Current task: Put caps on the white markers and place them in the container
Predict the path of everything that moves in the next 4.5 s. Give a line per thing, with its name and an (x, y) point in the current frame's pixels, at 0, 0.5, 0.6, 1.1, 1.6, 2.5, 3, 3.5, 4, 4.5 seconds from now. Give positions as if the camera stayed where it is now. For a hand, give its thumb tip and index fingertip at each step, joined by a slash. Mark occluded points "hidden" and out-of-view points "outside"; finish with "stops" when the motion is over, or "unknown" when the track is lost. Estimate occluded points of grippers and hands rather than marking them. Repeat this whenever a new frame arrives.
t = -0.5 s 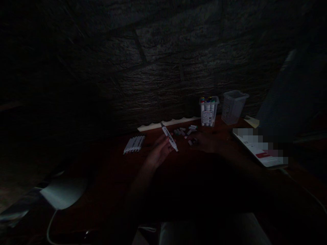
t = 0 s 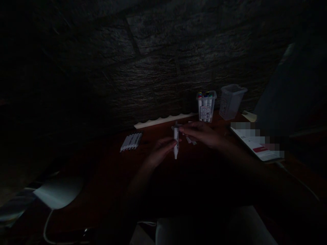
white marker: (176, 141) (205, 125) (203, 129) (202, 127) (199, 120) (191, 124) (191, 126) (200, 116) (192, 124) (204, 115)
left hand: (176, 142)/(179, 140) (189, 146)/(195, 139) (188, 146)/(194, 141) (181, 145)/(185, 139) (176, 138)/(176, 137) (180, 141)/(179, 137) (179, 141)/(179, 137) (180, 140)/(180, 137) (180, 141)/(181, 138) (183, 143)/(183, 139)
right hand: (180, 130)/(177, 135) (195, 112)/(196, 120) (193, 112)/(196, 120) (196, 108)/(193, 119) (192, 115)/(191, 117) (182, 132)/(180, 127) (180, 135)/(177, 134) (189, 119)/(188, 119) (182, 133)/(179, 132) (192, 117)/(191, 116)

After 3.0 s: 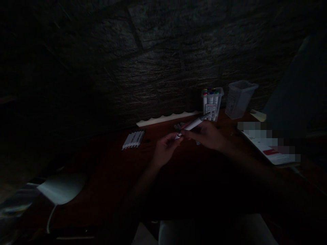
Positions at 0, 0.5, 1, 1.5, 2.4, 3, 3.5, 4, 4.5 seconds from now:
white marker: (196, 123) (207, 112) (197, 122) (209, 112) (202, 121) (205, 128) (197, 126) (192, 130) (190, 129)
white cap with pink end: (178, 136) (179, 136) (180, 135) (181, 139) (178, 136) (184, 136) stops
left hand: (182, 139)/(182, 135) (183, 139)/(183, 135) (183, 139)/(184, 136) (186, 142)/(186, 138) (180, 140)/(177, 134) (185, 141)/(181, 137) (187, 143)/(187, 142) (183, 137)/(186, 136) (185, 138)/(186, 136)
right hand: (183, 133)/(180, 132) (193, 116)/(192, 116) (185, 131)/(182, 130) (197, 113)/(195, 113) (198, 126)/(200, 131) (200, 133)/(202, 131) (192, 133)/(196, 136) (188, 135)/(189, 140) (187, 137)/(189, 141)

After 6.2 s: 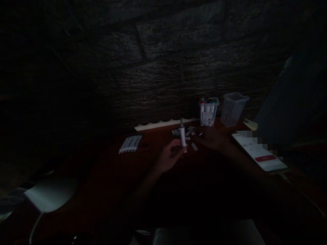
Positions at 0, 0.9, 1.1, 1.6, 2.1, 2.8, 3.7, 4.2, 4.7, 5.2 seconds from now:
white marker: (183, 136) (190, 142) (189, 146) (184, 142) (195, 145) (197, 144) (197, 136) (179, 140) (192, 141) (195, 145)
white cap with pink end: (185, 149) (187, 152) (187, 155) (185, 150) (197, 155) (197, 154) (187, 147) (164, 133) (194, 154) (195, 156)
white cap with orange end: hidden (193, 131) (191, 135) (183, 131) (193, 135) (197, 134) (208, 123) (194, 148) (190, 127) (194, 137)
left hand: (187, 149)/(185, 146) (191, 156)/(190, 152) (193, 158)/(190, 154) (190, 154)/(186, 151) (188, 156)/(186, 150) (185, 151)/(186, 150) (187, 151)/(188, 148) (168, 135)/(166, 130) (166, 134)/(173, 134) (173, 137)/(178, 141)

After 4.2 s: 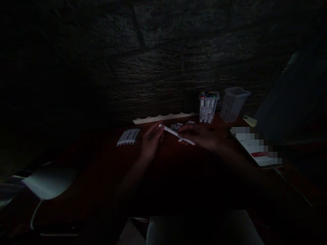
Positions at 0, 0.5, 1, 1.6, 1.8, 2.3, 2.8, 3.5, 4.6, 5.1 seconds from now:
white marker: (176, 134) (190, 135) (192, 140) (189, 136) (188, 131) (182, 126) (171, 141) (214, 93) hidden hidden
white cap with pink end: (162, 127) (191, 148) (192, 150) (187, 148) (180, 142) (167, 132) (161, 129) (197, 106) hidden hidden
white cap with orange end: (191, 142) (188, 121) (192, 131) (192, 120) (199, 117) (197, 120) (181, 154) (232, 79) hidden hidden
left hand: (165, 129)/(164, 124) (164, 128)/(171, 128) (171, 131)/(176, 135) (172, 132)/(176, 134) (174, 134)/(179, 138) (172, 133)/(171, 129) (158, 125)/(165, 126) (151, 123)/(165, 128) (156, 125)/(167, 128) (159, 126)/(168, 130)
right hand: (179, 135)/(178, 134) (189, 118)/(186, 131) (190, 118)/(189, 137) (190, 117)/(186, 131) (192, 115)/(190, 127) (189, 119)/(190, 121) (173, 147)/(173, 149) (209, 97)/(211, 95) (216, 96)/(215, 98) (215, 95)/(215, 97)

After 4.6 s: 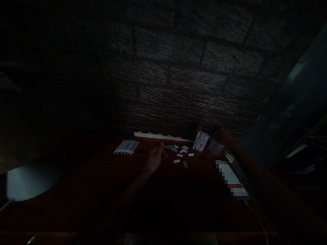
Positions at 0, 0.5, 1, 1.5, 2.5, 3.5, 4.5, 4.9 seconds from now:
white marker: (134, 148) (134, 148) (137, 145) (154, 149) (175, 154) (192, 156) (206, 157) (204, 152)
left hand: (164, 144)/(169, 149) (165, 145)/(169, 150) (140, 150)/(139, 149) (149, 153)/(152, 148) (172, 156)/(171, 154) (180, 161)/(181, 159) (183, 167)/(184, 165) (181, 165)/(182, 160)
right hand: (210, 133)/(208, 134) (209, 132)/(209, 133) (183, 153)/(183, 158) (180, 159)/(178, 157) (180, 162)/(177, 160) (191, 147)/(189, 153) (202, 141)/(198, 151) (196, 146)/(195, 145)

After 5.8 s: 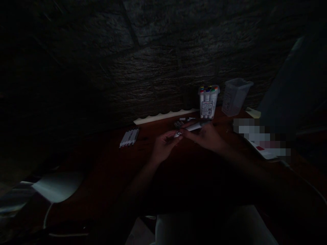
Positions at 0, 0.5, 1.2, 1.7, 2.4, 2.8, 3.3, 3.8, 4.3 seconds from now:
white marker: (195, 127) (206, 115) (204, 116) (206, 115) (195, 133) (191, 133) (197, 124) (197, 119) (198, 119)
white cap with green end: (195, 139) (195, 139) (195, 139) (195, 139) (188, 145) (184, 148) (184, 149) (179, 136) (174, 131)
left hand: (183, 138)/(182, 133) (186, 140)/(186, 135) (182, 138)/(181, 134) (180, 138)/(181, 131) (183, 142)/(185, 138) (187, 144)/(188, 139) (185, 152)/(187, 149) (181, 139)/(182, 133) (176, 134)/(172, 130)
right hand: (182, 133)/(179, 130) (194, 115)/(194, 113) (190, 120)/(190, 121) (197, 118)/(196, 123) (191, 138)/(196, 140) (187, 136)/(190, 141) (190, 122)/(191, 129) (188, 120)/(190, 127) (187, 121)/(188, 128)

